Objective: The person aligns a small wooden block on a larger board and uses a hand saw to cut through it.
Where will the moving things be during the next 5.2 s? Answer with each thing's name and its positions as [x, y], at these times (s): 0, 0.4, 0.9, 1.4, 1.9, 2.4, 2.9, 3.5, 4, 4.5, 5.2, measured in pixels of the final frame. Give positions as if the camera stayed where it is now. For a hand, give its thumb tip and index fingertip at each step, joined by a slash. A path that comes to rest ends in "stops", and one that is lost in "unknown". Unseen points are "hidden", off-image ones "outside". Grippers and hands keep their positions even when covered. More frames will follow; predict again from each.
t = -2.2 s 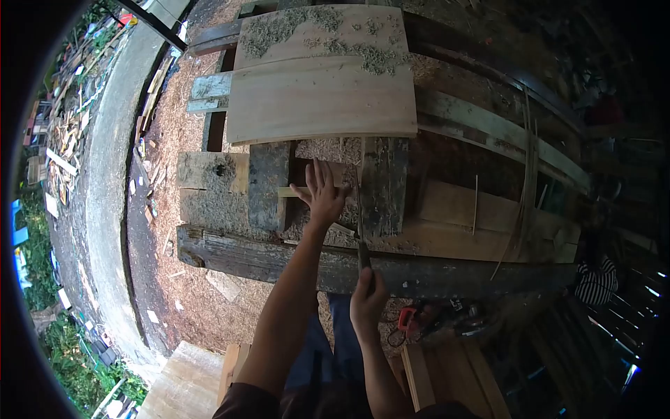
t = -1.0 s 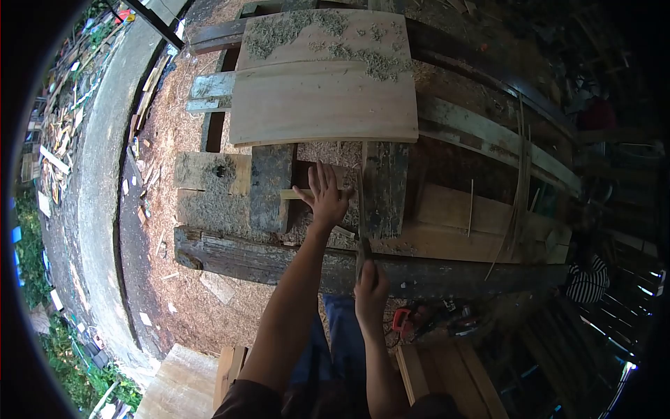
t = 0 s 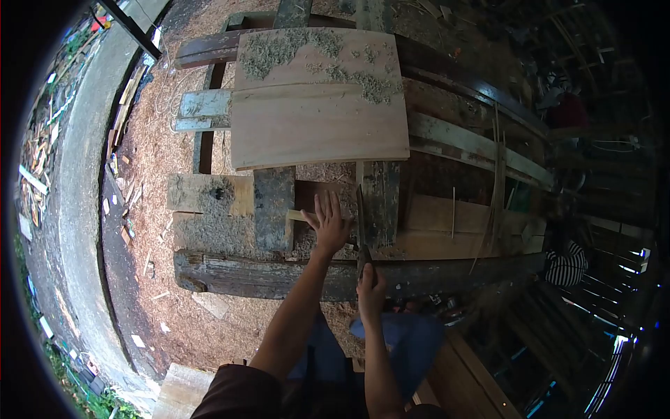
hand saw: [362, 233] [364, 220] [369, 215] [368, 215] [366, 214] [369, 221] [365, 212] [367, 225] [368, 217] stops
left hand: [350, 220]/[328, 194] [338, 216]/[336, 214] [345, 205]/[343, 200] [346, 188]/[342, 165] [344, 178]/[333, 154] stops
right hand: [369, 265]/[360, 276] [373, 253]/[365, 266] [375, 246]/[371, 256] [378, 247]/[373, 260] [380, 247]/[373, 259] [379, 255]/[371, 267] [376, 244]/[369, 256] [377, 262]/[371, 275] [376, 249]/[371, 263] stops

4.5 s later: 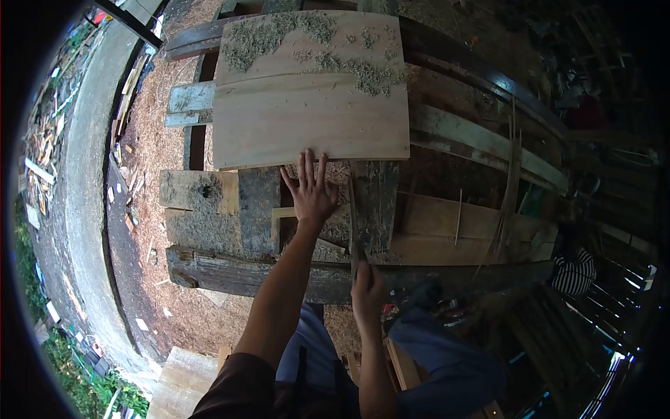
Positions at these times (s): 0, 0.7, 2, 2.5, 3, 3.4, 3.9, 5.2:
right hand: [365, 267]/[357, 276] [367, 260]/[357, 270] [362, 251]/[359, 264] [368, 253]/[361, 266] [376, 255]/[370, 272] [373, 254]/[368, 272] [368, 264]/[362, 278] [361, 252]/[351, 262]

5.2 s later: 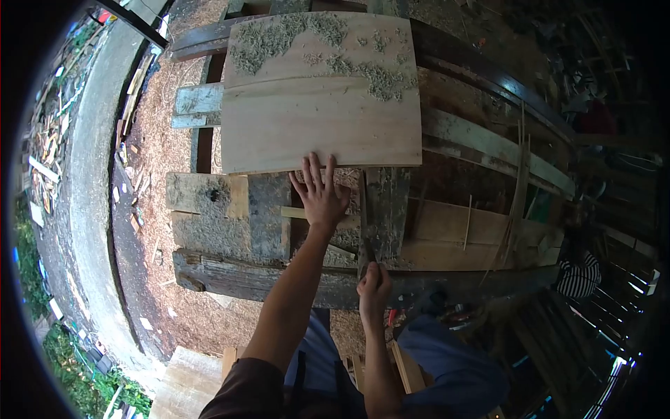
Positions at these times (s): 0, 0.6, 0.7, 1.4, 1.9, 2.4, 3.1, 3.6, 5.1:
hand saw: [364, 226] [363, 253] [362, 242] [362, 237] [363, 250] [364, 255] [364, 238] [362, 230] [371, 246]
right hand: [372, 260]/[362, 270] [368, 296]/[360, 307] [367, 283]/[359, 291] [367, 287]/[359, 300] [369, 293]/[360, 307] [369, 296]/[363, 309] [372, 275]/[365, 290] [371, 268]/[366, 281] [378, 280]/[371, 291]

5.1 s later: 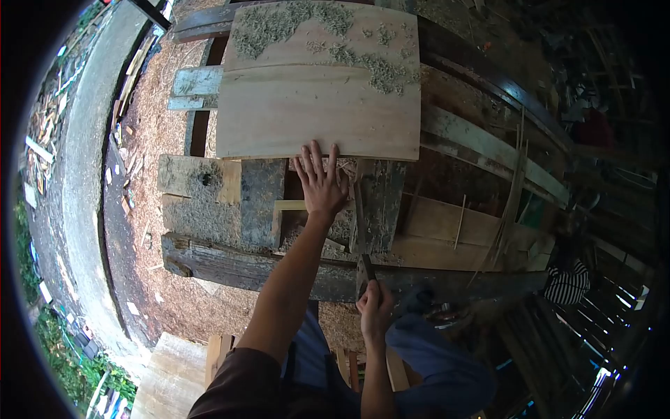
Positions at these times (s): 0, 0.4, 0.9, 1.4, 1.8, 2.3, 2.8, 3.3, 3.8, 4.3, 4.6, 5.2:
hand saw: [362, 239] [363, 230] [362, 218] [364, 233] [361, 213] [362, 225] [362, 244] [362, 216] [363, 239] [362, 224] [363, 241] [363, 220]
right hand: [368, 274]/[360, 285] [375, 271]/[367, 284] [371, 256]/[366, 270] [375, 275]/[367, 286] [370, 259]/[362, 267] [367, 266]/[361, 278] [372, 286]/[362, 295] [373, 255]/[366, 267] [373, 275]/[366, 286] [373, 263]/[365, 276] [372, 283]/[364, 294] [365, 258]/[358, 270]

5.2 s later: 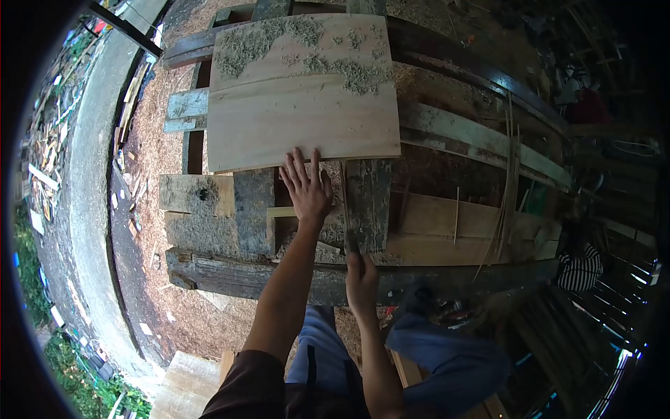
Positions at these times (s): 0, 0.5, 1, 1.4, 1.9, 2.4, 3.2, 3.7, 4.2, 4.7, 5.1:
hand saw: [348, 218] [349, 245] [353, 242] [350, 234] [350, 224] [349, 235] [347, 213] [351, 231] [349, 220] [347, 212] [348, 210]
right hand: [352, 255]/[348, 268] [356, 286]/[349, 298] [368, 282]/[362, 294] [362, 268]/[355, 278] [358, 262]/[353, 274] [359, 267]/[353, 277] [355, 252]/[351, 264] [357, 264]/[354, 278] [361, 264]/[355, 275] [354, 249]/[350, 264] [359, 245]/[353, 256]

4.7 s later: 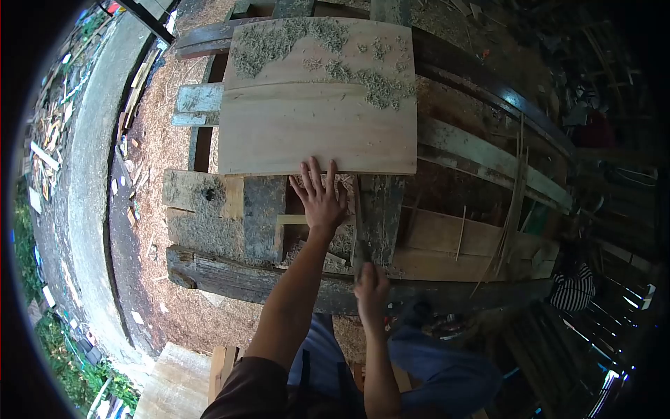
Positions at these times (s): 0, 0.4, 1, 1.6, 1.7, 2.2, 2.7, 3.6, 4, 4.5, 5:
hand saw: [360, 228] [360, 225] [360, 258] [358, 235] [359, 235] [357, 249] [358, 252] [361, 261] [362, 246] [360, 257] [360, 239]
right hand: [365, 266]/[358, 280] [369, 261]/[362, 271] [365, 301]/[358, 309] [361, 277]/[357, 287] [363, 275]/[358, 286] [359, 290]/[352, 299] [362, 288]/[356, 300] [370, 296]/[364, 311] [371, 286]/[366, 301] [365, 301]/[358, 311] [367, 283]/[361, 295]

